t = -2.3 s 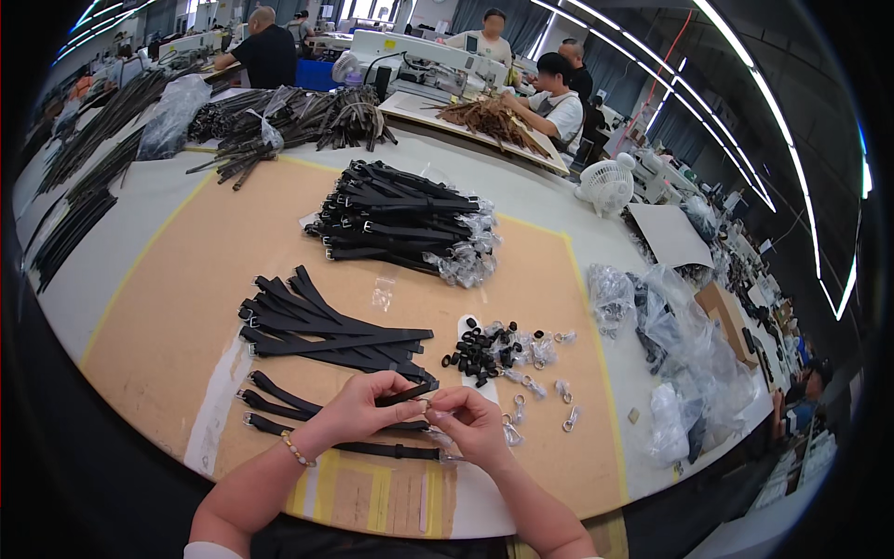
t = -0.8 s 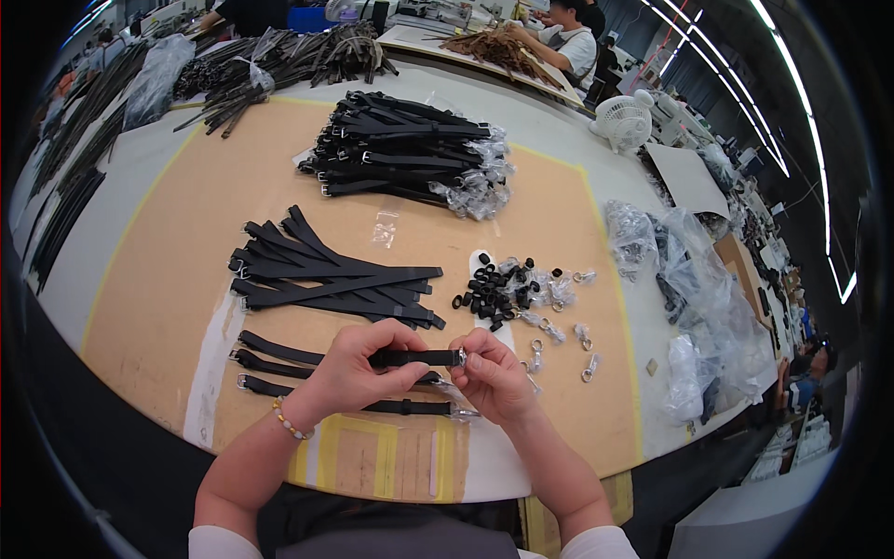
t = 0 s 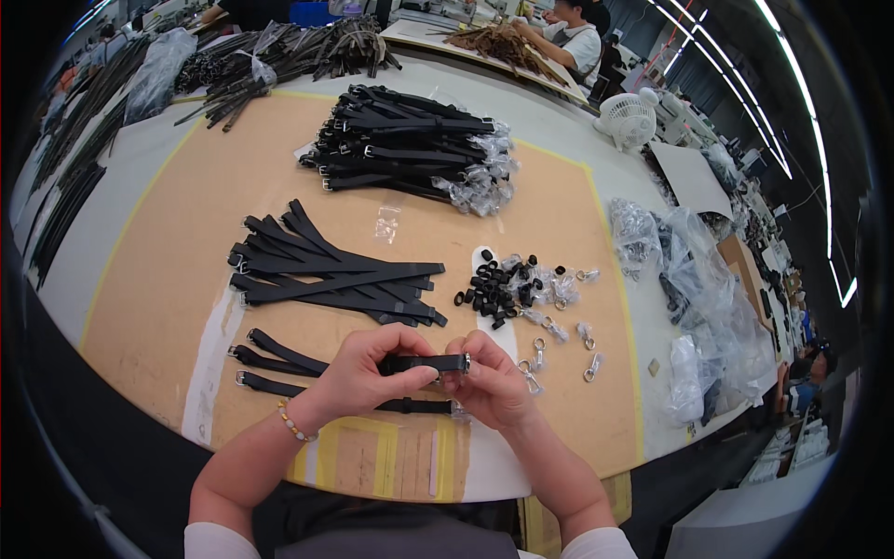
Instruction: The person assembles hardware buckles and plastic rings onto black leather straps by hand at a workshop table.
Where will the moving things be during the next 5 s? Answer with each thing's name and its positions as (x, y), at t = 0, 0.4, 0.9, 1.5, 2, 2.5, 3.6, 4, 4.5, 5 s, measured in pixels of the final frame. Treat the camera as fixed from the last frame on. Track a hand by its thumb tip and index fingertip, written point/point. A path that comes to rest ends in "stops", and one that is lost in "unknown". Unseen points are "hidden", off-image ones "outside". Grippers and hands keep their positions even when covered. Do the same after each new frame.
plastic-wrapped metal clasp: (465, 363) (444, 377) (448, 396) (448, 387) hidden hidden (450, 392) (460, 391) (452, 390) (452, 390)
left hand: (430, 375)/(428, 356) (432, 384)/(430, 362) (432, 398)/(433, 383) (426, 400)/(423, 375) (423, 401)/(421, 378) (422, 400)/(423, 382) (437, 409)/(415, 408) (429, 394)/(413, 398) (409, 351)/(404, 345) (401, 275)/(389, 263)
right hand: (469, 366)/(464, 355) (456, 375)/(451, 357) (464, 387)/(446, 377) (435, 388)/(434, 391) (435, 389)/(436, 391) (433, 392)/(436, 395) (438, 401)/(434, 401) (457, 363)/(455, 368) (476, 298)/(488, 302) (472, 313)/(486, 311)

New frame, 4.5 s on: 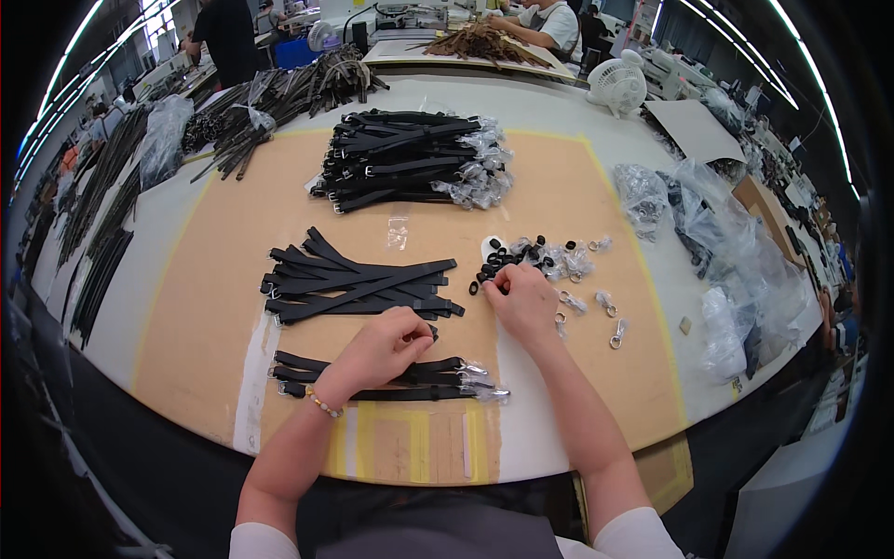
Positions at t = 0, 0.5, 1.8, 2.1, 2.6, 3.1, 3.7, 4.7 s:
black leather strap with buckle: (366, 289) (366, 277) (375, 317) (372, 327) (363, 336) (375, 345) (374, 338) (373, 356)
plastic-wrapped metal clasp: (562, 326) (562, 326) (562, 326) (562, 326) (562, 326) (556, 319) (474, 316) (458, 358)
small black keeper ring: hidden (495, 294) (462, 295) (463, 301) (430, 328) hidden hidden hidden
left hand: (429, 341)/(424, 337) (417, 275)/(405, 266) (423, 310)/(417, 303) (429, 321)/(433, 300) (420, 341)/(426, 319) (433, 351)/(435, 323) (422, 337)/(425, 318) (442, 359)/(439, 344)
right hand: (490, 284)/(502, 286) (487, 299)/(502, 295) (475, 290)/(466, 283) (478, 293)/(465, 287) (446, 320)/(441, 314) (545, 321)/(561, 316) (477, 329)/(484, 319) (474, 348)/(459, 337)

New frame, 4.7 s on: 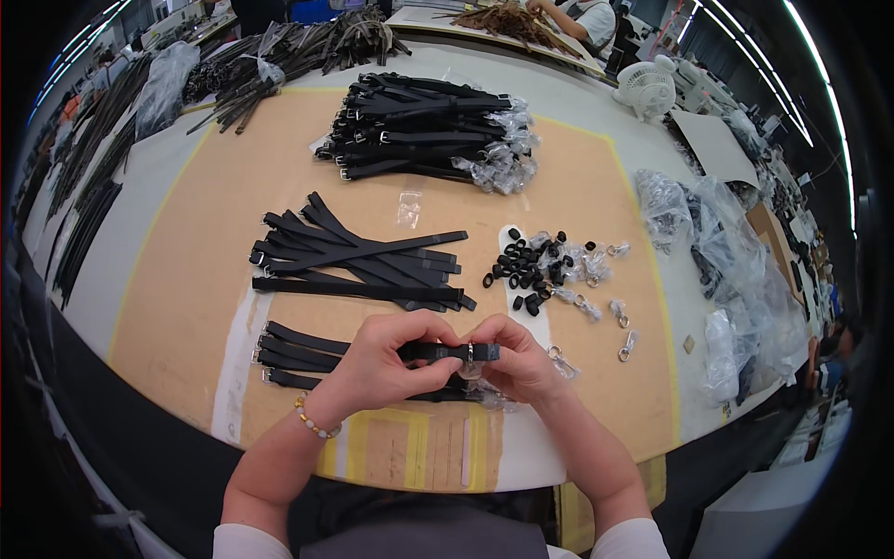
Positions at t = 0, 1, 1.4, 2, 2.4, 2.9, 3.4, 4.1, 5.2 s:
black leather strap with buckle: (359, 291) (359, 291) (359, 291) (359, 291) (359, 291) (359, 291) (358, 299) (363, 317) (376, 333)
small black keeper ring: hidden hidden hidden hidden hidden hidden (501, 307) (472, 313) hidden
left hand: (455, 364)/(454, 346) (448, 379)/(446, 357) (447, 378)/(447, 360) (446, 381)/(454, 359) (437, 377)/(452, 352) (441, 384)/(443, 376) (420, 309)/(417, 295) (426, 325)/(433, 307) (451, 352)/(455, 325)
right hand: (490, 354)/(474, 338) (462, 369)/(460, 372) (461, 371)/(461, 374) (451, 370)/(452, 373) (450, 374)/(455, 387) (499, 311)/(506, 315) (502, 311)/(503, 307) (482, 322)/(473, 297) (574, 320)/(580, 310)

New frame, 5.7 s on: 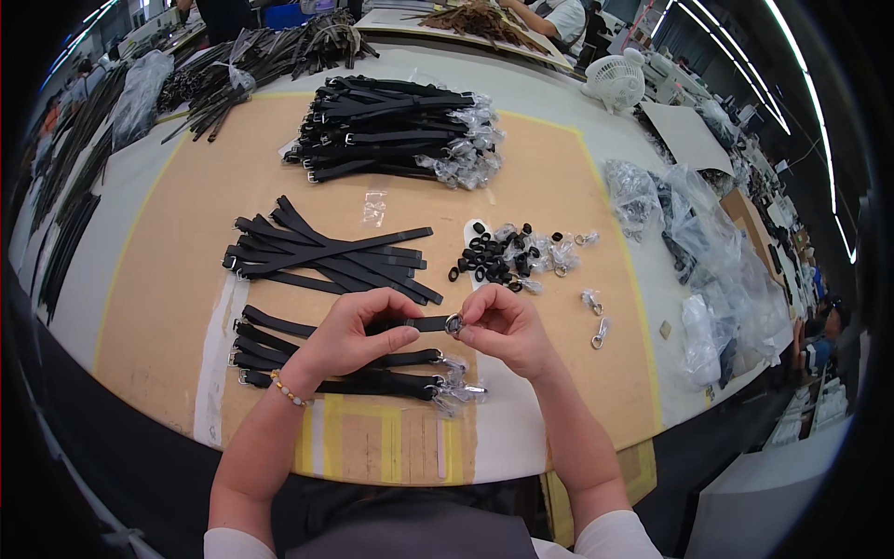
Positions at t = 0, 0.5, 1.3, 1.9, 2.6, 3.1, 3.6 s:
black leather strap with buckle: (345, 330) (346, 335) (330, 344) (331, 355) (321, 353) (323, 360) (329, 359)
plastic-wrapped metal clasp: (457, 326) (435, 346) (437, 365) hidden hidden hidden (439, 387)
left hand: (415, 338)/(415, 319) (412, 352)/(408, 331) (419, 370)/(420, 357) (416, 371)/(413, 350) (412, 368)/(411, 349) (423, 367)/(426, 349) (423, 377)/(427, 360)
right hand: (462, 336)/(470, 319) (447, 341)/(449, 331) (433, 363)/(425, 358) (428, 357)/(430, 363) (424, 357)/(428, 362) (432, 351)/(430, 350) (426, 366)/(443, 378)

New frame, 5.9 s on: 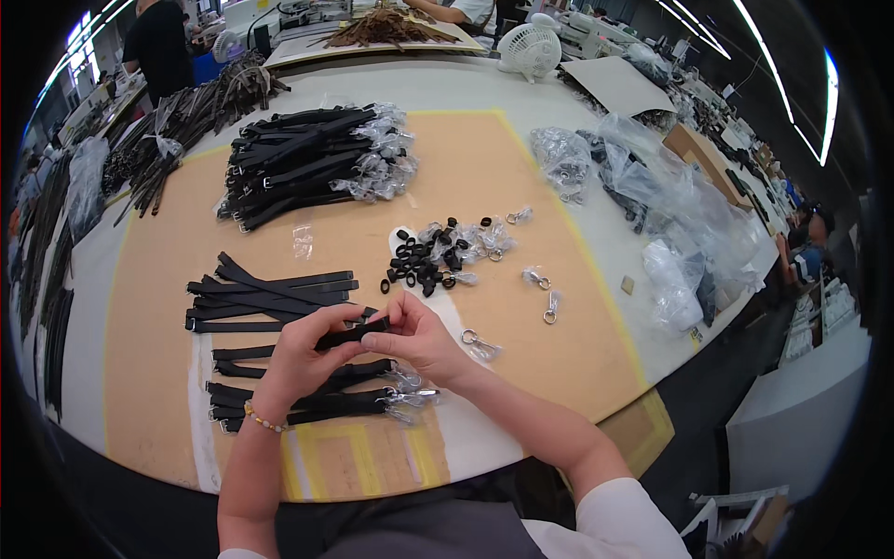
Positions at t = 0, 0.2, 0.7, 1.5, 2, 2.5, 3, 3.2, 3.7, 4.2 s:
black leather strap with buckle: (300, 345) (294, 346) (297, 345) (289, 364) (290, 364) (285, 372) stops
plastic-wrapped metal clasp: (479, 345) (479, 345) (411, 338) (386, 342) (412, 357) hidden hidden hidden hidden (396, 369)
left hand: (363, 340)/(354, 319) (362, 351)/(361, 326) (356, 342)/(356, 321) (368, 353)/(363, 332) (386, 371)/(380, 356) (372, 371)/(363, 353) (378, 377)/(370, 360) (376, 376)/(368, 360) (376, 380)/(379, 354) (371, 384)/(375, 363)
right hand: (372, 330)/(387, 321) (441, 339)/(464, 317) (421, 348)/(425, 336) (402, 337)/(400, 323) (411, 348)/(398, 339) (387, 356)/(389, 355) (386, 362)/(394, 367) (386, 362)/(392, 365) (380, 365)/(386, 366) (373, 377)/(382, 386)

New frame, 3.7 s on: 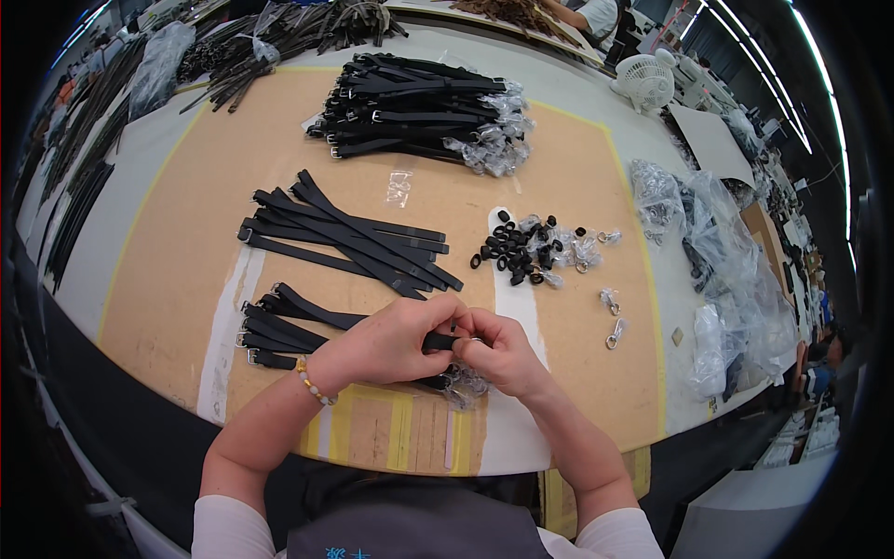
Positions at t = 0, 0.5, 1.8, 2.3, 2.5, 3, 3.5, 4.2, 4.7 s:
black leather strap with buckle: hidden (372, 237) (367, 239) (365, 242) (366, 244) (338, 213) (358, 307) (365, 303) (374, 311)
small black keeper ring: hidden hidden (458, 328) (470, 295) (470, 295) (474, 291) (474, 300) (462, 313) hidden
left hand: (447, 356)/(459, 330) (444, 359)/(455, 339) (405, 296)/(405, 280) (408, 306)/(403, 287) (406, 302)/(399, 285) (344, 220)/(339, 214) (426, 313)/(424, 295) (435, 323)/(435, 304) (436, 345)/(446, 312)
right hand: (453, 341)/(457, 344) (447, 352)/(449, 363) (453, 337)/(453, 325) (472, 305)/(467, 284) (475, 304)/(466, 279) (484, 292)/(472, 278) (483, 301)/(471, 282) (474, 312)/(465, 298) (514, 293)/(526, 271)

